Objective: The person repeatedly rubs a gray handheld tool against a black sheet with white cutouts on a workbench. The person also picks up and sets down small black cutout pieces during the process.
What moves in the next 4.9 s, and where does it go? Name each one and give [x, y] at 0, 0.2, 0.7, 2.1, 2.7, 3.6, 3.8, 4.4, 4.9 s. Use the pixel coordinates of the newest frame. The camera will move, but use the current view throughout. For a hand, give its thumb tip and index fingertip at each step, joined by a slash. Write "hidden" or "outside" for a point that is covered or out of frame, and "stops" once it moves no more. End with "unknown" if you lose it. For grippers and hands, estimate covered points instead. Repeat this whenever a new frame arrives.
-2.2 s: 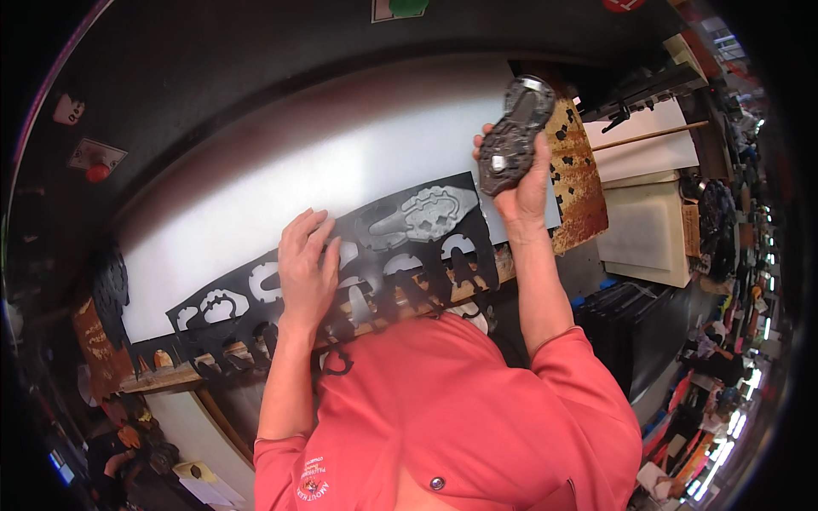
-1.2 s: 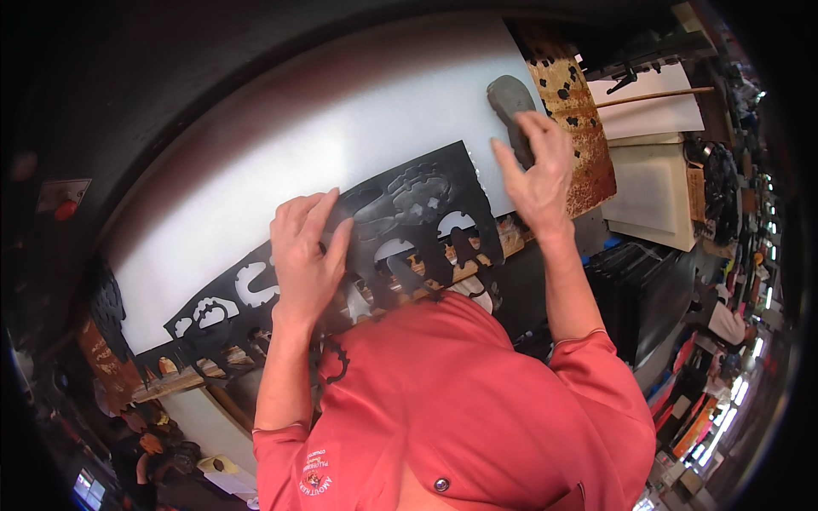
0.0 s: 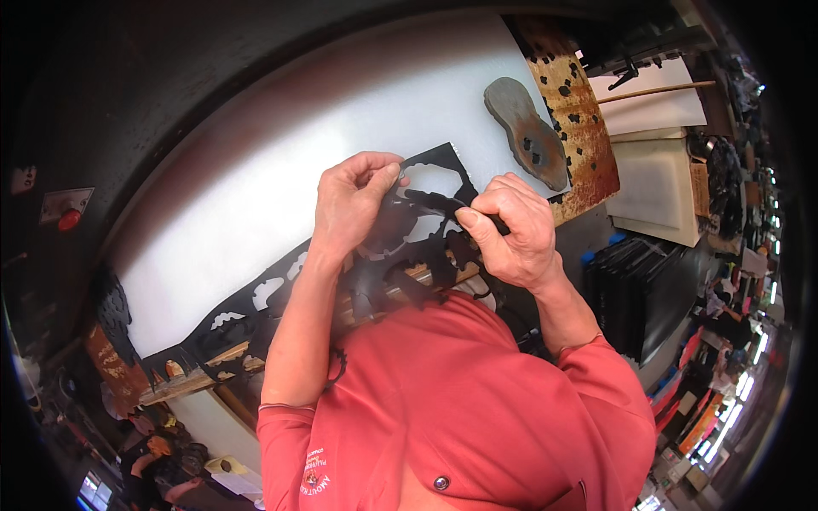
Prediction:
black sheet with cutouts: [364, 262] [365, 264] [372, 274] [357, 283] [357, 283] [357, 283] [357, 283] [357, 283] [330, 285]
black sole-shaped cutout piece: [441, 204] [439, 198] [433, 201] [439, 183] [440, 179] [383, 198] [502, 122] [401, 172] [246, 250]
small curved black scrap: hidden hidden hidden hidden hidden [331, 147] [244, 159] hidden hidden
left hand: [394, 167]/[400, 166] [394, 166]/[401, 163] [415, 209]/[415, 200] [354, 161]/[377, 175] [417, 211]/[406, 190] [320, 168]/[322, 169] [241, 180]/[246, 181] [348, 181]/[341, 137] [260, 221]/[259, 206]
right hand: [458, 213]/[479, 219] [467, 197]/[485, 206] [441, 202]/[446, 197] [552, 135]/[516, 139] [545, 89]/[487, 91] [429, 177]/[422, 178] [512, 130]/[504, 154] [439, 192]/[429, 200] [408, 165]/[408, 170]

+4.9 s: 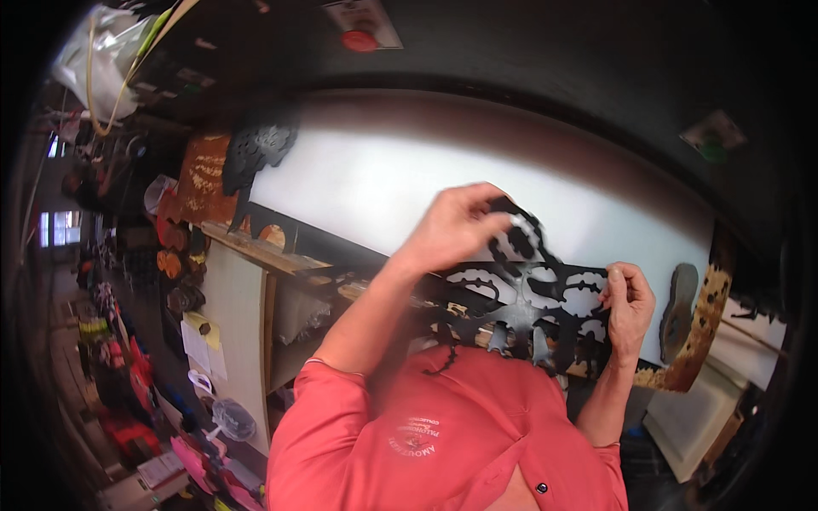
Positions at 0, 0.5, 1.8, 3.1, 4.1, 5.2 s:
gray sole-shaped metal cutting die: [677, 313] [677, 313] [677, 313] [677, 313] [677, 313] [712, 320]
black sheet with cutouts: [505, 304] [506, 305] [510, 302] [519, 314] [517, 303] [541, 315]
black sole-shaped cutout piece: [518, 240] [271, 144] [276, 142] [290, 131] hidden hidden
left hand: [501, 217]/[503, 204] [283, 143]/[282, 143] [273, 160]/[275, 160] [295, 147]/[292, 124] [317, 117]/[308, 106] [473, 272]/[478, 268]
right hand: [610, 270]/[604, 273] [610, 260]/[605, 261] [606, 263]/[601, 264] [611, 273]/[606, 273] [599, 272]/[596, 272] [705, 326]/[713, 323]

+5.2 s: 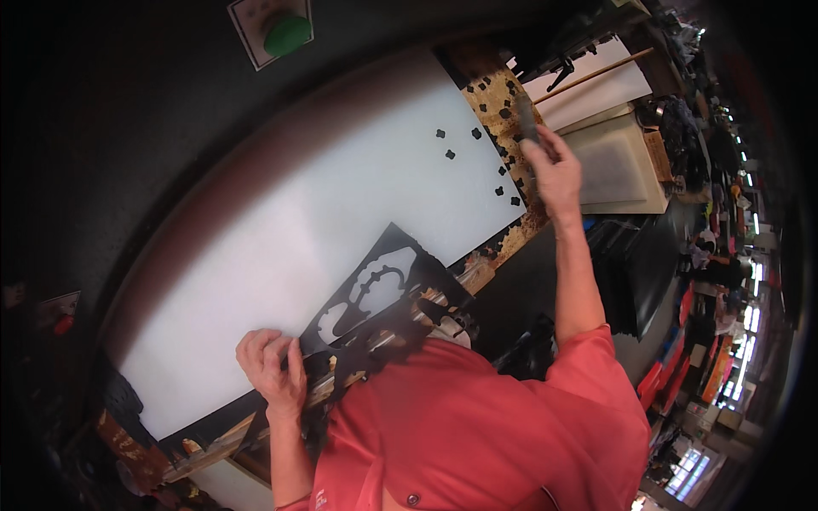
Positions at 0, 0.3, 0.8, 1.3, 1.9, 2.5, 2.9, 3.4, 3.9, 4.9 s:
gray sole-shaped metal cutting die: [527, 128] [586, 126] [469, 166] [421, 176] [431, 180] [431, 180] [423, 179] [478, 148] [490, 156] [490, 156]
black sheet with cutouts: [371, 307] [370, 307] [369, 308] [369, 308] [367, 307] [369, 307] [367, 308] [368, 308] [375, 345] [460, 422]
left hand: [290, 341]/[284, 341] [286, 339]/[282, 340] [285, 338]/[282, 340] [284, 338]/[281, 340] [282, 338]/[279, 341] [285, 338]/[280, 341] [302, 344]/[288, 347] [300, 341]/[288, 347] [346, 375]/[336, 375] [392, 392]/[398, 374]
right hand: [525, 141]/[532, 127] [606, 127]/[562, 95] [492, 146]/[461, 149] [447, 192]/[448, 168] [445, 152]/[436, 141] [502, 170]/[500, 156] [432, 223]/[445, 167] [453, 200]/[474, 154] [419, 332]/[423, 321] [498, 459]/[508, 451]

